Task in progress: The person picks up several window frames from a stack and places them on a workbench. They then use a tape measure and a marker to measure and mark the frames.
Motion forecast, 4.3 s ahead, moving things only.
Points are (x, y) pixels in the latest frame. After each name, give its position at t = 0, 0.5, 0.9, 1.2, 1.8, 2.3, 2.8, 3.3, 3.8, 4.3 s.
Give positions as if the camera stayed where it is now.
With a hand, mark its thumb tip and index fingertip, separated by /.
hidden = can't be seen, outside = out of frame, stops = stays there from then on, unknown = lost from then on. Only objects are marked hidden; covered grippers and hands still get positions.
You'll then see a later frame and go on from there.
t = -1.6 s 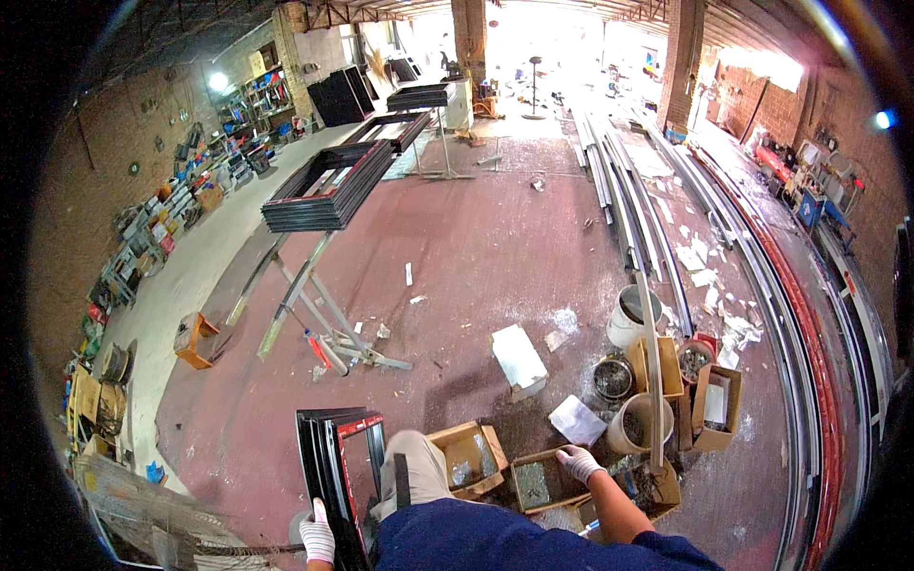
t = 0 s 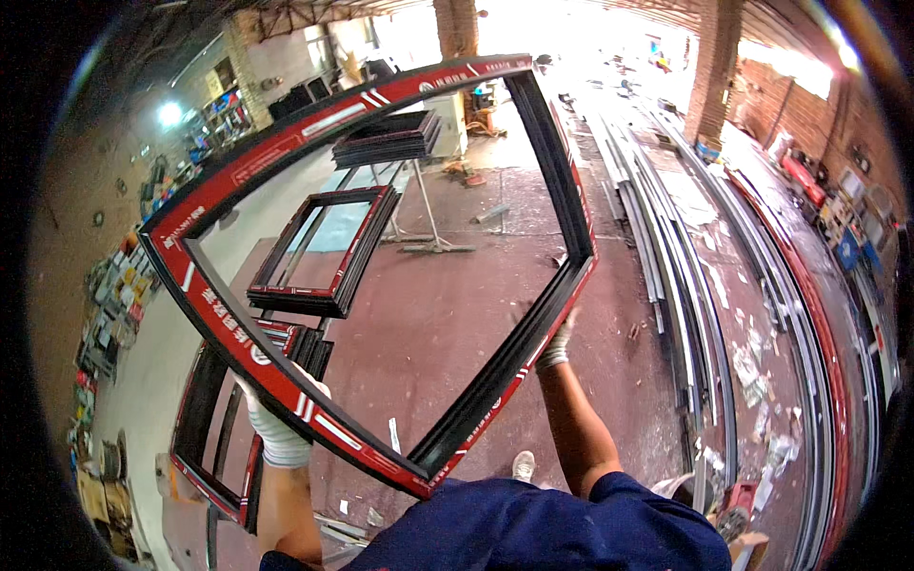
bundle of large black window frames with red tape: (378, 264) (359, 175) (351, 174) (341, 195) (344, 213) (330, 227) stops
left hand: (240, 371)/(287, 346) (247, 267)/(261, 245) (291, 229)/(265, 229) (285, 265)/(262, 266) (297, 285)/(277, 290) (347, 295)/(335, 299) (594, 336)/(605, 337) (569, 383)/(575, 392) (576, 447)/(585, 450) (520, 534)/(525, 538)
right hand: (592, 303)/(557, 293) (488, 193)/(488, 199) (432, 165)/(440, 168) (407, 176)/(416, 182) (412, 188)/(419, 194) (446, 212)/(446, 221) (425, 251)/(425, 255) (428, 320)/(425, 326) (394, 430)/(389, 436) (366, 546)/(362, 546)

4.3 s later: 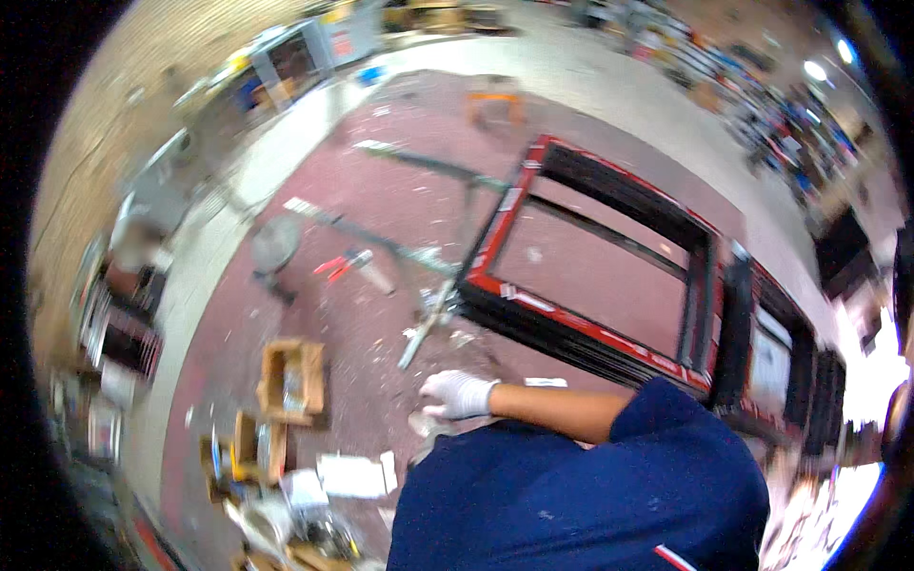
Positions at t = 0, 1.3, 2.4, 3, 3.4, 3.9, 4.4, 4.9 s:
tall stack of black window frames with red tape: (600, 267) (636, 295) (640, 293) (630, 274) (630, 274) hidden hidden hidden
left hand: (413, 506)/(406, 503) (524, 221)/(530, 246) (539, 238)/(549, 260) (372, 325)/(373, 322) (297, 451)/(305, 461) (257, 402)/(266, 412) (264, 433)/(271, 442) (218, 389)/(224, 393)
right hand: (429, 411)/(428, 395) (634, 359)/(635, 367) (659, 381)/(664, 392) (591, 286)/(599, 269) (407, 301)/(407, 288) (305, 277)/(308, 272) (243, 262)/(248, 259) (187, 278)/(185, 280)

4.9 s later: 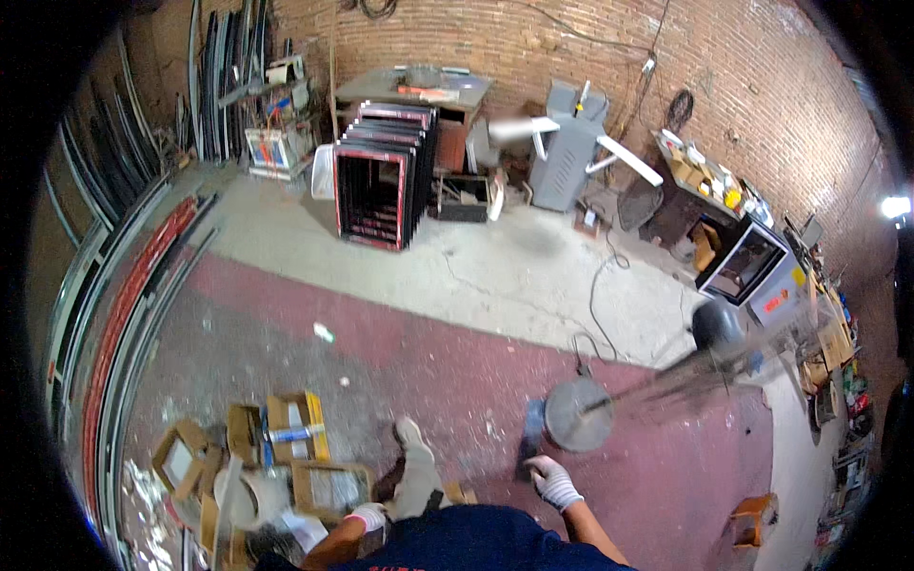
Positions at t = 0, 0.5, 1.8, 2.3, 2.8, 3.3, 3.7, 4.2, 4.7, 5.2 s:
bundle of black window frames with red tape: (371, 198) (371, 198) (371, 198) (370, 199) (359, 217) (353, 232) (351, 234) (348, 245) stops
left hand: (380, 515)/(378, 514) (309, 341)/(305, 346) (371, 160)/(374, 149) (373, 162)/(377, 149) (362, 172)/(363, 168) (350, 185)/(348, 186) (340, 196)/(338, 198) (326, 200)/(326, 199) (327, 201)/(325, 202) (322, 195)/(320, 195)
right hand: (529, 472)/(523, 462) (500, 386)/(499, 388) (435, 259)/(437, 264) (410, 189)/(415, 196) (412, 207)/(414, 214) (401, 195)/(405, 204) (369, 180)/(375, 184) (347, 196)/(356, 200) (348, 198)/(357, 204) (353, 198)/(365, 204)

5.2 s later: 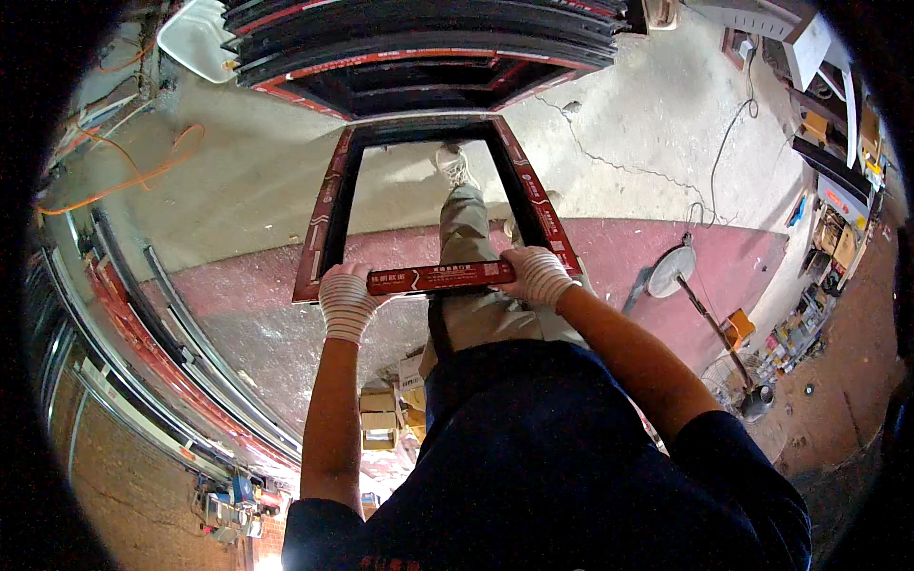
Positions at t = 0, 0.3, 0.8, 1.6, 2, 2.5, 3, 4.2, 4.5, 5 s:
bundle of black window frames with red tape: (433, 210) (435, 194) (548, 244) (590, 373) (553, 347) (536, 351) (509, 413) (516, 454) (544, 464) (555, 463)
bundle of black window frames with red tape: (421, 74) (421, 74) (431, 53) (441, 210) (442, 217) (455, 224) (503, 240) (638, 427) (645, 449) (657, 494)
left hand: (396, 296)/(368, 270) (407, 234)/(377, 179) (429, 78)/(406, 33) (450, 275)/(418, 250) (448, 284)/(417, 258) (445, 280)/(421, 259) (481, 227)/(443, 194) (652, 417)/(647, 402) (657, 448)/(659, 431) (671, 514)/(670, 512)
right hand: (491, 289)/(508, 263) (425, 265)/(453, 239) (569, 308)/(579, 283) (601, 413)/(604, 412) (568, 415)/(555, 415) (528, 431)/(513, 431) (500, 447)/(473, 435) (502, 472)/(490, 462) (530, 480)/(523, 473) (545, 474)/(540, 467)

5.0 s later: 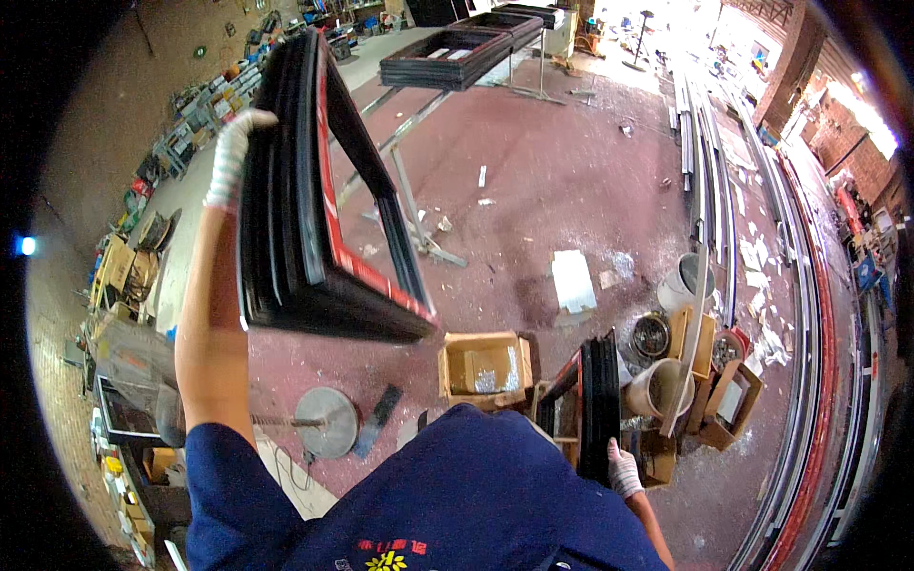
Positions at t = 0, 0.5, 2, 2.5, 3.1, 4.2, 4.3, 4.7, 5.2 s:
bundle of black window frames with red tape: (583, 407) (579, 353) (516, 321) (518, 334) (502, 245) (428, 32) (433, 42) (377, 58) (367, 118)
bundle of black window frames with red tape: (331, 193) (348, 48) (377, 157) (369, 141) stops
left hand: (266, 117)/(274, 121) (283, 13)/(286, 11) (311, 190)/(327, 185) (323, 170)/(312, 173) (481, 206)/(477, 171) outside outside (330, 13)/(321, 12) (325, 101)/(317, 101)
right hand: (611, 440)/(606, 464) (590, 391)/(591, 420) (540, 345)/(545, 377) (529, 385)/(530, 414) (576, 354)/(616, 393) (488, 210)/(489, 203) (462, 191)/(464, 181) (407, 99)/(446, 94) (404, 119)/(437, 115)

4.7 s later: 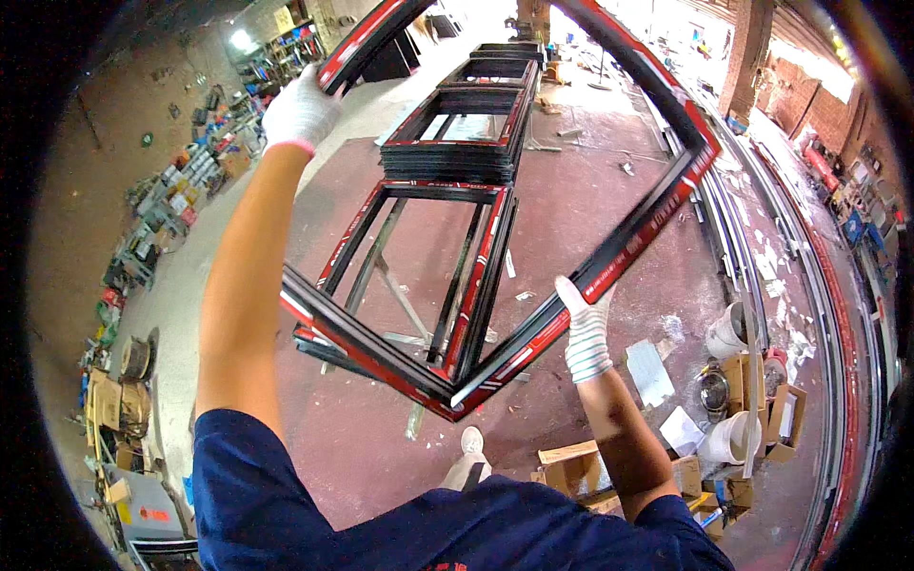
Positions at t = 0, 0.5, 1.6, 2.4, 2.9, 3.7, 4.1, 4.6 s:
bundle of black window frames with red tape: (478, 193) (406, 251) (408, 265) (430, 282) (394, 277) (339, 259) (310, 259) (271, 264)
left hand: (343, 83)/(318, 80) (329, 227)/(315, 228) (345, 246)/(325, 227) (479, 396)/(468, 360) (390, 366)/(372, 339) (330, 396)/(308, 365) (294, 447)/(285, 442) (220, 403)/(224, 412)
right hand: (556, 281)/(598, 258) (478, 260)/(517, 243) (499, 289)/(523, 278) (588, 547)/(591, 544) (605, 515)/(599, 519) (414, 379)/(407, 367) (337, 350)/(334, 339) (259, 301)/(258, 293)

